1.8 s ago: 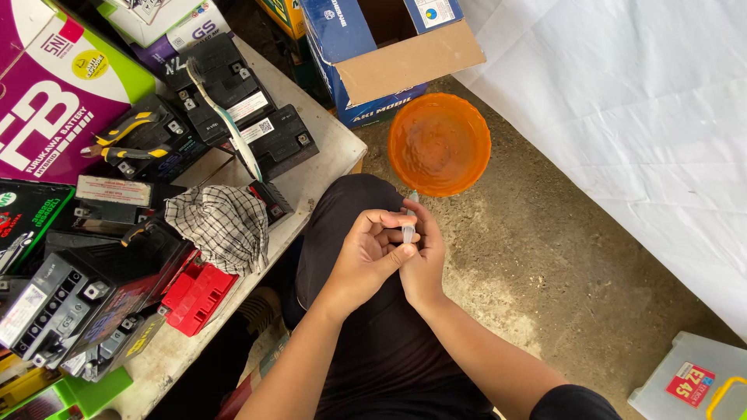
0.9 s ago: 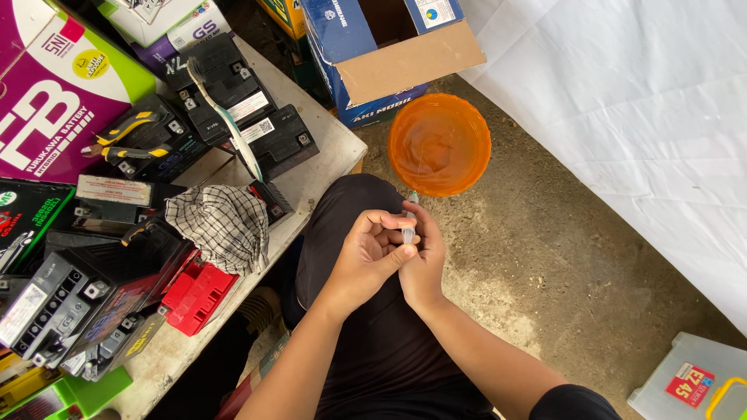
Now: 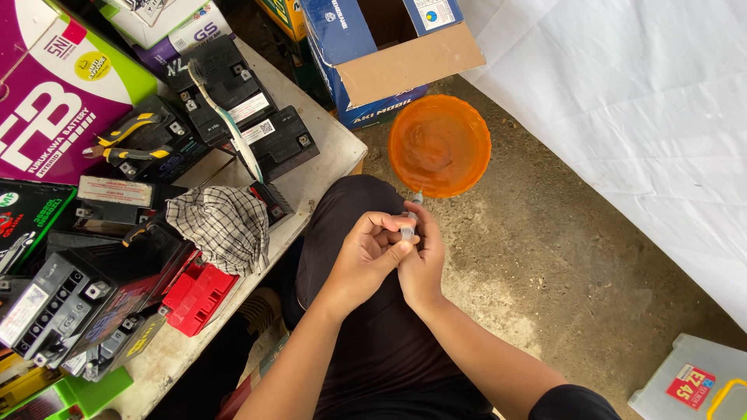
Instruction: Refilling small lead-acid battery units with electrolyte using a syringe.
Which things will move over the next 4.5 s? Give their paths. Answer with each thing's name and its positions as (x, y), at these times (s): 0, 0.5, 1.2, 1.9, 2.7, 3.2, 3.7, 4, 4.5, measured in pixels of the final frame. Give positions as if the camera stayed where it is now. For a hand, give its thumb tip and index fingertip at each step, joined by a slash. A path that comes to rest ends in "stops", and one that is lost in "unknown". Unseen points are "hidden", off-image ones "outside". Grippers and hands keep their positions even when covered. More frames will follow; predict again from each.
clear plastic syringe with green needle hub: (412, 218) (407, 219) (395, 234) (197, 323) (59, 361) outside outside outside outside
left hand: (411, 241)/(394, 230) (411, 243)/(391, 231) (379, 271)/(365, 246) (218, 385)/(208, 372) outside outside outside outside outside
right hand: (401, 233)/(403, 203) (396, 237)/(399, 208) (382, 250)/(378, 228) (241, 364)/(202, 356) (122, 383)/(85, 358) outside outside outside outside

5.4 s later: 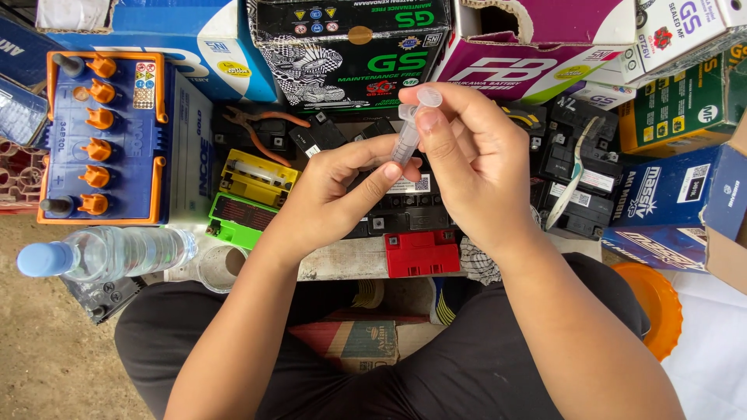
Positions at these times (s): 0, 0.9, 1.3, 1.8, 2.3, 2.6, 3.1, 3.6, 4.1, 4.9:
clear plastic syringe with green needle hub: (407, 138) (390, 153) (367, 164) (361, 171) (356, 173) (359, 173) (362, 168) (359, 166) stops
left hand: (397, 175)/(415, 150) (378, 173)/(396, 153) (361, 185)/(374, 162) (358, 190)/(369, 170) (356, 192)/(369, 170) (358, 193)/(370, 166) (362, 190)/(373, 166) stops
right hand: (422, 118)/(411, 96) (397, 133)/(387, 110) (364, 144)/(352, 123) (359, 161)/(344, 136) (350, 165)/(336, 144) (355, 164)/(343, 142) (356, 157)/(345, 132) (352, 150)/(342, 128) (351, 147)/(341, 123) (354, 138)/(342, 115)

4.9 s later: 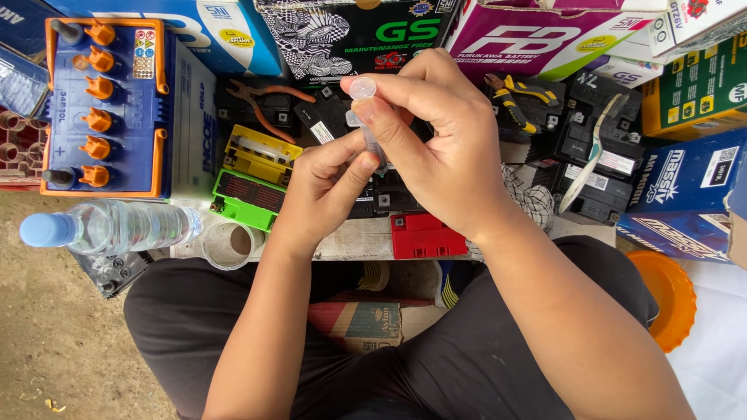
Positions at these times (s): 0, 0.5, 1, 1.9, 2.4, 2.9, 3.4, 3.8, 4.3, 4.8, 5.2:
clear plastic syringe with green needle hub: (370, 135) (371, 137) (370, 136) (376, 136) (375, 136) (364, 124) (529, 250) (627, 321) (687, 380) (743, 407) outside
left hand: (374, 163)/(384, 139) (375, 162)/(385, 142) (373, 163)/(383, 137) (376, 164)/(389, 143) (376, 165)/(389, 151) (369, 161)/(389, 139) (361, 289)/(399, 197) (620, 332)/(610, 276) (670, 401)/(697, 354) (719, 416)/outside outside
right hand: (364, 106)/(352, 82) (363, 114)/(353, 85) (363, 108)/(351, 83) (366, 99)/(358, 73) (366, 103)/(355, 75) (364, 140)/(371, 50) (479, 262)/(509, 269) (605, 304)/(620, 315) (637, 352)/(661, 370) (674, 371)/(719, 400) (687, 379)/(726, 404)

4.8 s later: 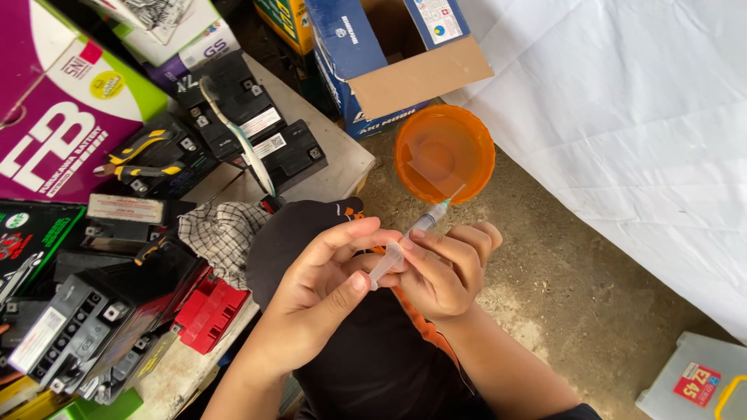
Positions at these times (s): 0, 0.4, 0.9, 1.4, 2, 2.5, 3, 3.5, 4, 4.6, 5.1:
clear plastic syringe with green needle hub: (412, 237) (423, 229) (412, 233) (387, 236) (177, 253) outside outside outside outside outside outside
left hand: (369, 283)/(375, 224) (399, 269)/(385, 247) (396, 269)/(360, 263) (342, 346)/(325, 280) outside outside outside outside outside outside outside
right hand: (381, 246)/(404, 243) (396, 239)/(420, 236) (391, 243)/(412, 245) (375, 235)/(394, 250) (205, 251)/(196, 205) outside outside outside outside outside outside

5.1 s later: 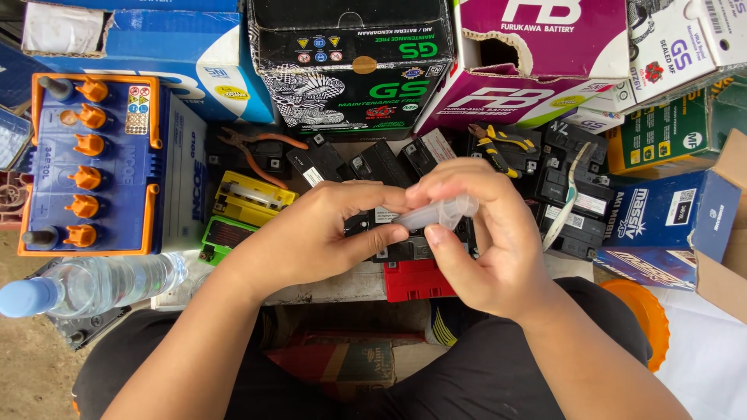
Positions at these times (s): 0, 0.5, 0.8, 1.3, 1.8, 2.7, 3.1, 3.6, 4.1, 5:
clear plastic syringe with green needle hub: (426, 215) (422, 192) (421, 194) (419, 196) (419, 190) (408, 183) (407, 182) (414, 193) (400, 205) (405, 192)
left hand: (395, 240)/(414, 210) (388, 220)/(421, 201) (398, 223)/(421, 202) (392, 224)/(422, 206) (392, 213)/(419, 195) (388, 208)/(413, 193) (389, 208)/(411, 191) (388, 220)/(410, 199) (378, 228)/(402, 216) (382, 221)/(394, 215)
right hand: (432, 230)/(438, 190) (445, 179)/(434, 146) (443, 181)/(435, 159) (437, 186)/(433, 167) (436, 177)/(432, 155) (424, 158)/(412, 136) (424, 154)/(415, 133) (429, 186)/(426, 156) (410, 201)/(404, 180) (413, 175)/(410, 153)

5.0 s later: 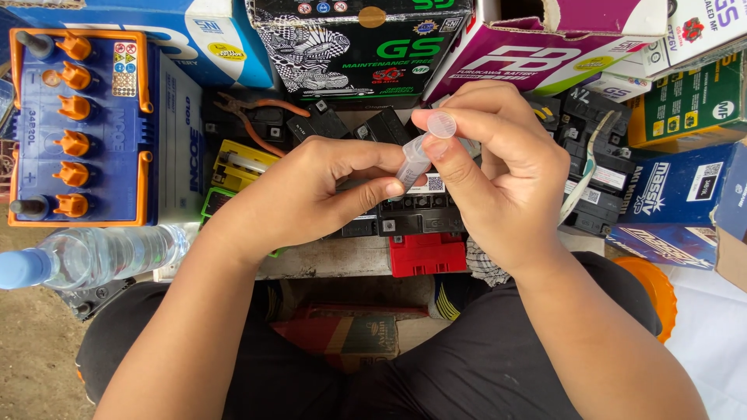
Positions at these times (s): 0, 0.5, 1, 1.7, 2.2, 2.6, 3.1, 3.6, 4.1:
clear plastic syringe with green needle hub: (416, 162) (417, 160) (424, 161) outside outside outside outside (558, 140) (442, 134)
left hand: (390, 194)/(403, 188) (394, 190)/(410, 183) (393, 195)/(412, 186) (392, 190)/(417, 139) (355, 235)/(373, 202) unknown
right hand: (425, 143)/(423, 118) (431, 132)/(437, 106) (444, 128)/(449, 96) outside outside outside outside (645, 127)/(646, 32) (486, 98)/(467, 30)

